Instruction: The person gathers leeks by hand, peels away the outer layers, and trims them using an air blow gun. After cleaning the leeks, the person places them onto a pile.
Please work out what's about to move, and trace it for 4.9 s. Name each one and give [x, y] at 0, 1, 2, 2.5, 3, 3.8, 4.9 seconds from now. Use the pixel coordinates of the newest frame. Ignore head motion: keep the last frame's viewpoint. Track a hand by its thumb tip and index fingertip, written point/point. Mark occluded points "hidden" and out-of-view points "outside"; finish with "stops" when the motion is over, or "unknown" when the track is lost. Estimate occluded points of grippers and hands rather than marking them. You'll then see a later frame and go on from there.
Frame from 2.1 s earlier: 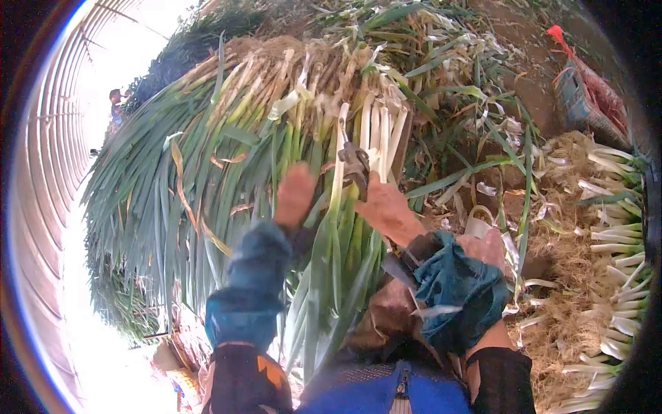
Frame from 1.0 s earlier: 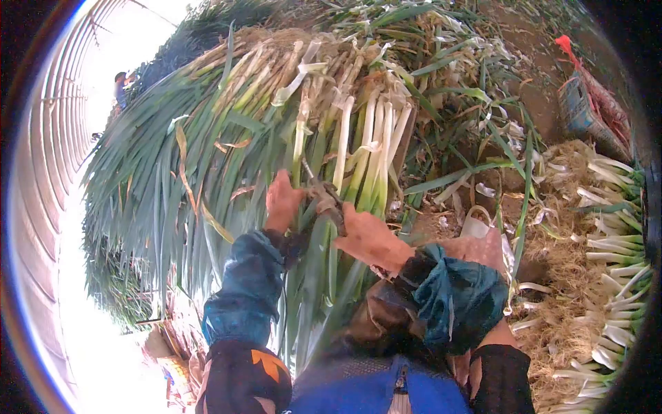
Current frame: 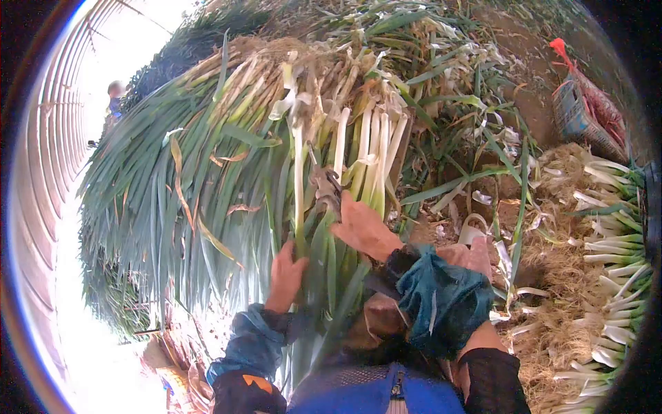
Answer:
air blow gun: [327, 188] [321, 193] [336, 181] [342, 193] [347, 201] [343, 177] [338, 183]
leek with long white stalk: [300, 228] [295, 274] [359, 190] [359, 190] [359, 190] hidden hidden
slender leek: hidden [307, 165] [306, 162] [314, 200] [322, 201] [336, 213] [308, 224]
left hand: [306, 259]/[299, 241] [307, 300]/[296, 280] [310, 158]/[304, 158] [314, 210]/[309, 207] [320, 210]/[318, 201] [333, 233]/[331, 216] [268, 169]/[265, 158]
right hand: [333, 226]/[346, 204] [330, 233]/[342, 207] [346, 219]/[357, 200] [350, 234]/[364, 212] [355, 240]/[370, 220] [346, 210]/[362, 194] [348, 220]/[360, 200]

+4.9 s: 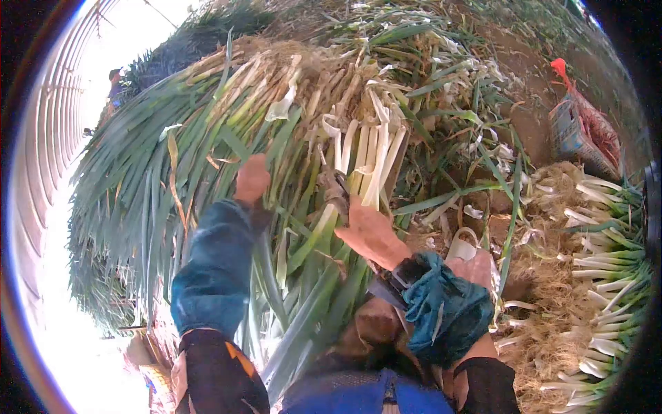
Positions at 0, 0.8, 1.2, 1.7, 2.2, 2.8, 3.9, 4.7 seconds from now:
air blow gun: [335, 191] [306, 236] [309, 235] [312, 243] [316, 256] [322, 251] [322, 227] [339, 213]
thick leek: hidden [261, 203] [261, 203] [257, 218] [277, 235] [293, 233] [293, 258] [311, 215]
left hand: [265, 173]/[263, 162] [206, 178]/[207, 162] [255, 217]/[250, 206] [255, 235]/[248, 224] [282, 244]/[265, 228] [290, 238]/[283, 230] [299, 282]/[288, 271] [316, 223]/[304, 192]
right hand: [344, 229]/[356, 209] [321, 274]/[330, 250] [323, 272]/[333, 250] [329, 282]/[339, 257] [334, 297]/[346, 273] [332, 286]/[345, 271] [333, 261]/[347, 245] [349, 256]/[362, 230]

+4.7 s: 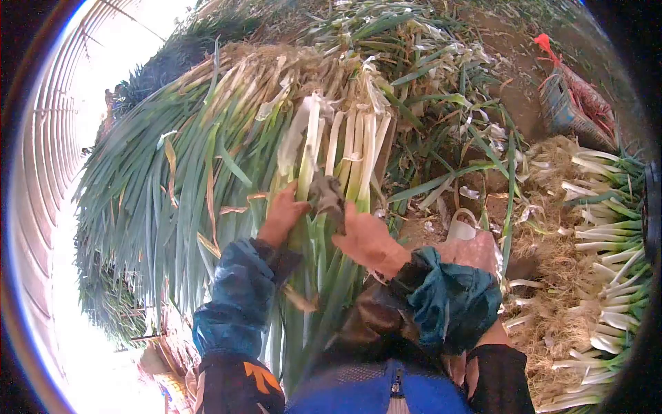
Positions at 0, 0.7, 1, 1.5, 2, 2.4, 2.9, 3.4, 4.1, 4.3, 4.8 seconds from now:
air blow gun: [327, 197] [340, 173] [347, 165] [352, 170] [326, 174] [306, 205] [299, 218] [314, 225] [316, 189] [306, 195] [311, 210]
thick leek: [301, 202] [310, 239] [310, 247] [322, 197] stops
thin small leek: hidden hidden hidden hidden [262, 166] [261, 211] [268, 204] [256, 70] hidden hidden hidden
leek with yellowed outer leaf: hidden hidden hidden hidden hidden hidden hidden hidden [222, 152] [250, 165] [277, 202]
left hand: [308, 209]/[295, 182] [315, 260]/[305, 230] [318, 269]/[307, 240] [319, 168]/[309, 154] [267, 177]/[262, 172] [263, 230]/[264, 225] [270, 223]/[278, 215] [259, 79]/[269, 70] [218, 181]/[210, 177] [257, 227]/[251, 220] [266, 212]/[261, 203]
right hand: [339, 236]/[350, 211] [341, 206]/[357, 190] [345, 198]/[361, 183] [353, 199]/[369, 186] [332, 214]/[346, 194] [319, 242]/[330, 222] [319, 256]/[327, 228] [322, 247]/[329, 224] [325, 231]/[339, 207] [316, 235]/[324, 205] [321, 244]/[331, 221]

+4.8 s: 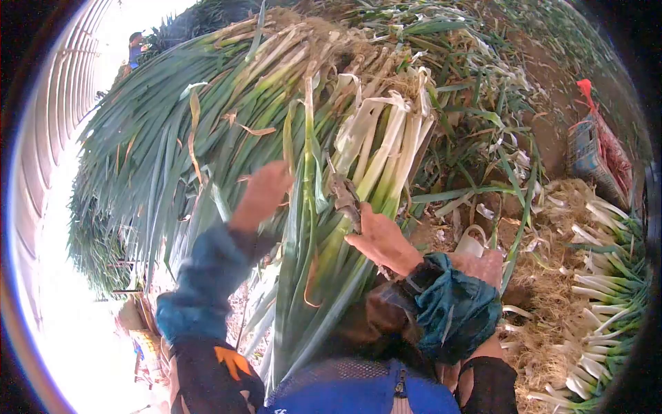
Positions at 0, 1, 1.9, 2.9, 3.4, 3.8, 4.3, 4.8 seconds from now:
air blow gun: [345, 198] [342, 186] [369, 168] [383, 163] [404, 153] [403, 148] [391, 148] [375, 157]
leek with yellowed outer leaf: [308, 181] [316, 214] [325, 205] [346, 202] [365, 180] [368, 183] [368, 186] [363, 192]
left hand: [295, 190]/[290, 179] [318, 228]/[304, 211] [328, 221]/[319, 203] [343, 221]/[339, 204] [363, 198]/[360, 180] [362, 202]/[358, 189] [366, 200]/[360, 183] [258, 162]/[245, 143]
right hand: [350, 236]/[364, 213] [348, 229]/[363, 208] [366, 208]/[382, 194] [378, 198]/[397, 188] [399, 185]/[414, 177] [395, 178]/[415, 170] [388, 182]/[409, 172] [373, 194]/[392, 179]

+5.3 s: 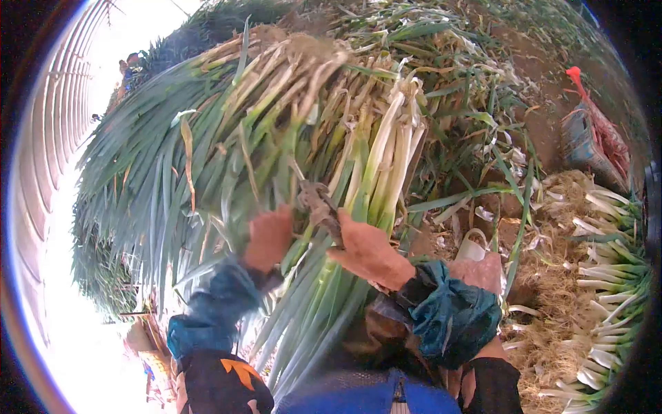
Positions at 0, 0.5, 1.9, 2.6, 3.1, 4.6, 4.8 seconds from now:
air blow gun: [319, 205] [342, 201] [378, 190] [392, 190] [406, 185] [396, 176] [393, 189]
leek with long green leaves: [279, 181] [295, 169] [350, 211] [355, 239] [365, 233] [358, 233] [357, 235]
left hand: [282, 220]/[279, 214] [290, 167]/[288, 162] [338, 227]/[334, 204] [344, 269]/[342, 246] [353, 261]/[350, 238] [345, 267]/[344, 247] [346, 266]/[345, 246]
right hand: [334, 248]/[346, 214] [350, 241]/[365, 220] [377, 233]/[397, 214] [387, 230]/[410, 215] [401, 221]/[422, 206] [388, 214]/[410, 200] [388, 227]/[410, 215]

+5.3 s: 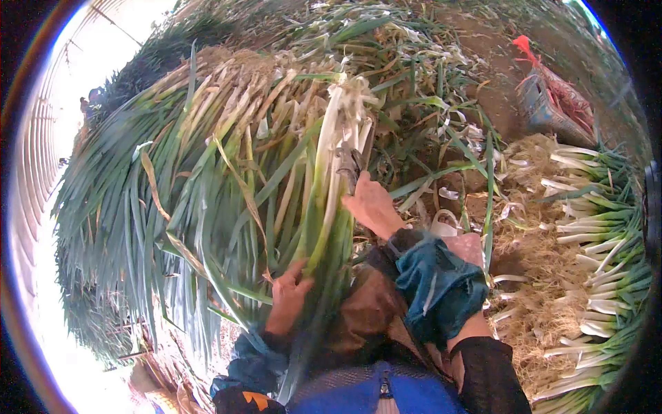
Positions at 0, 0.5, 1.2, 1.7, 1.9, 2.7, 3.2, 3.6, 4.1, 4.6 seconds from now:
air blow gun: [349, 166] [300, 199] [279, 223] [292, 214] [286, 220] [319, 213] [320, 200] [327, 193] [336, 195] [332, 188]
leek with long green leaves: [319, 246] [301, 244] [301, 244] hidden hidden hidden hidden hidden hidden hidden
slender leek: hidden [243, 181] [245, 200] [248, 186] [250, 201] [283, 215] [296, 225] [298, 223] [307, 216] [283, 234]
left hand: [310, 282]/[305, 263] [252, 193]/[248, 189] [253, 206]/[244, 195] [261, 190]/[256, 191] [258, 200]/[257, 204] [290, 221]/[283, 206] [293, 242]/[292, 224] [294, 236]/[294, 217] [303, 235]/[303, 215] [214, 161]/[210, 155]
right hand: [345, 200]/[364, 187] [310, 234]/[321, 212] [294, 257]/[307, 241] [306, 251]/[315, 228] [302, 256]/[311, 235] [329, 251]/[343, 230] [326, 237]/[341, 218] [333, 232]/[351, 212] [341, 231]/[360, 212] [333, 227]/[351, 208]

